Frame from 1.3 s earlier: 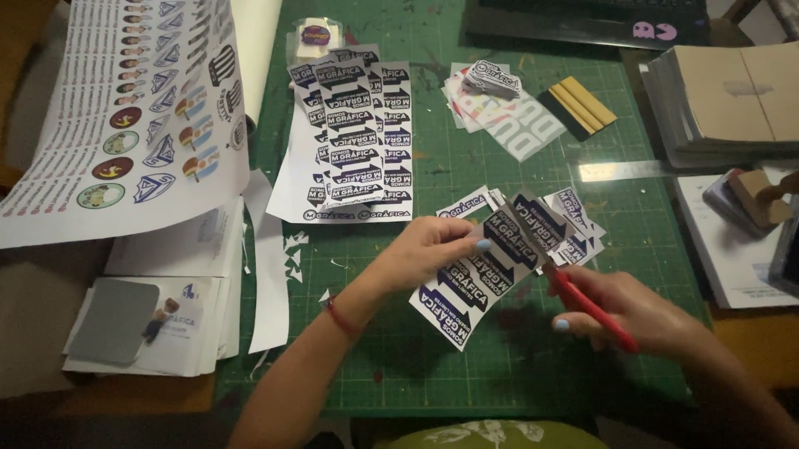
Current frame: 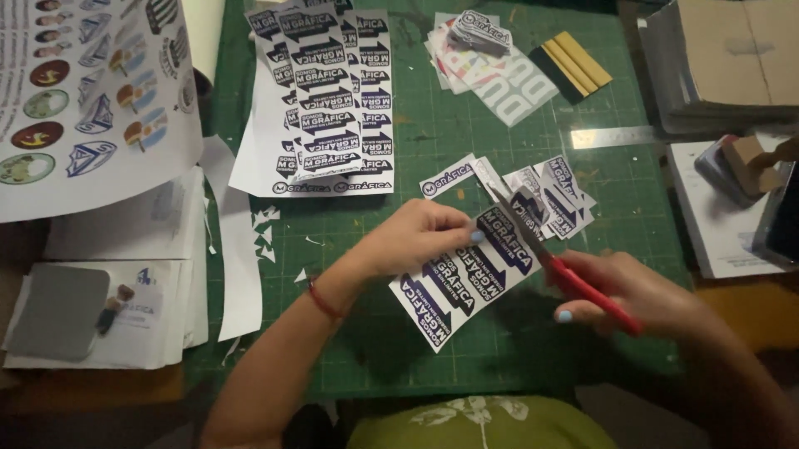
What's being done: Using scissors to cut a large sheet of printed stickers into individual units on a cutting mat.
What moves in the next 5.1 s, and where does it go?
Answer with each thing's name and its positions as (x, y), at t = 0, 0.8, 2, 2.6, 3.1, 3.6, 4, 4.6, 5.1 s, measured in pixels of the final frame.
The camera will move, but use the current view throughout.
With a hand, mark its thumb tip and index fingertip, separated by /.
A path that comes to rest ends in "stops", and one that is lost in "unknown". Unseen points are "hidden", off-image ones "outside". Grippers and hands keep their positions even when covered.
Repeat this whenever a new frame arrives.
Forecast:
red-handled scissors: (562, 271) (575, 252) (565, 269) (571, 276) (563, 279) (578, 271) (600, 270) (577, 279) (578, 281)
strip of navy and white printed stickers: (462, 278) (480, 252) (469, 236) (463, 254) (480, 278) (497, 254) (495, 221) (498, 226) (501, 227)
left hand: (480, 240)/(479, 257) (462, 234)/(452, 252) (457, 216)/(448, 238) (460, 229)/(451, 246) (474, 250)/(474, 264) (488, 242)/(473, 258) (468, 216)/(467, 236) (475, 222)/(461, 244) (476, 223)/(461, 244)
right hand: (560, 314)/(544, 294) (568, 288)/(564, 280) (561, 313)/(554, 292) (572, 318)/(559, 296) (566, 325)/(546, 295) (573, 309)/(558, 273) (607, 316)/(582, 285) (574, 323)/(559, 294) (578, 329)/(565, 301)

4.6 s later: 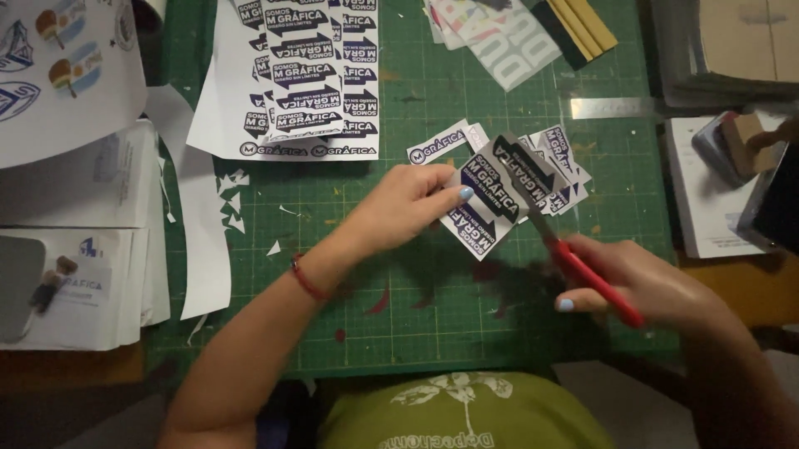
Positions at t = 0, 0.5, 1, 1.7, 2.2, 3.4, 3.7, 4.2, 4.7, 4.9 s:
red-handled scissors: (566, 256) (567, 258) (565, 254) (565, 252) (568, 236) (574, 252) (573, 253) (565, 257) (557, 259) (554, 258)
strip of navy and white printed stickers: (491, 198) (495, 200) (501, 202) (503, 225) (503, 211) (508, 195) (506, 196) (506, 236) (509, 245) (510, 243)
left hand: (466, 193)/(450, 216) (467, 195)/(451, 217) (469, 197)/(463, 219) (482, 216)/(464, 234) (475, 211)/(475, 224) (471, 195)/(452, 218) (472, 196)/(454, 219) (479, 220)/(474, 237) (486, 225)/(471, 242) (489, 225)/(475, 238)
right hand: (561, 301)/(545, 269) (564, 307)/(552, 277) (562, 300)/(551, 278) (559, 296)/(538, 264) (564, 270)/(552, 248) (571, 297)/(551, 259) (575, 302)/(552, 256) (568, 304)/(542, 272) (556, 304)/(536, 276) (550, 296)/(527, 262)

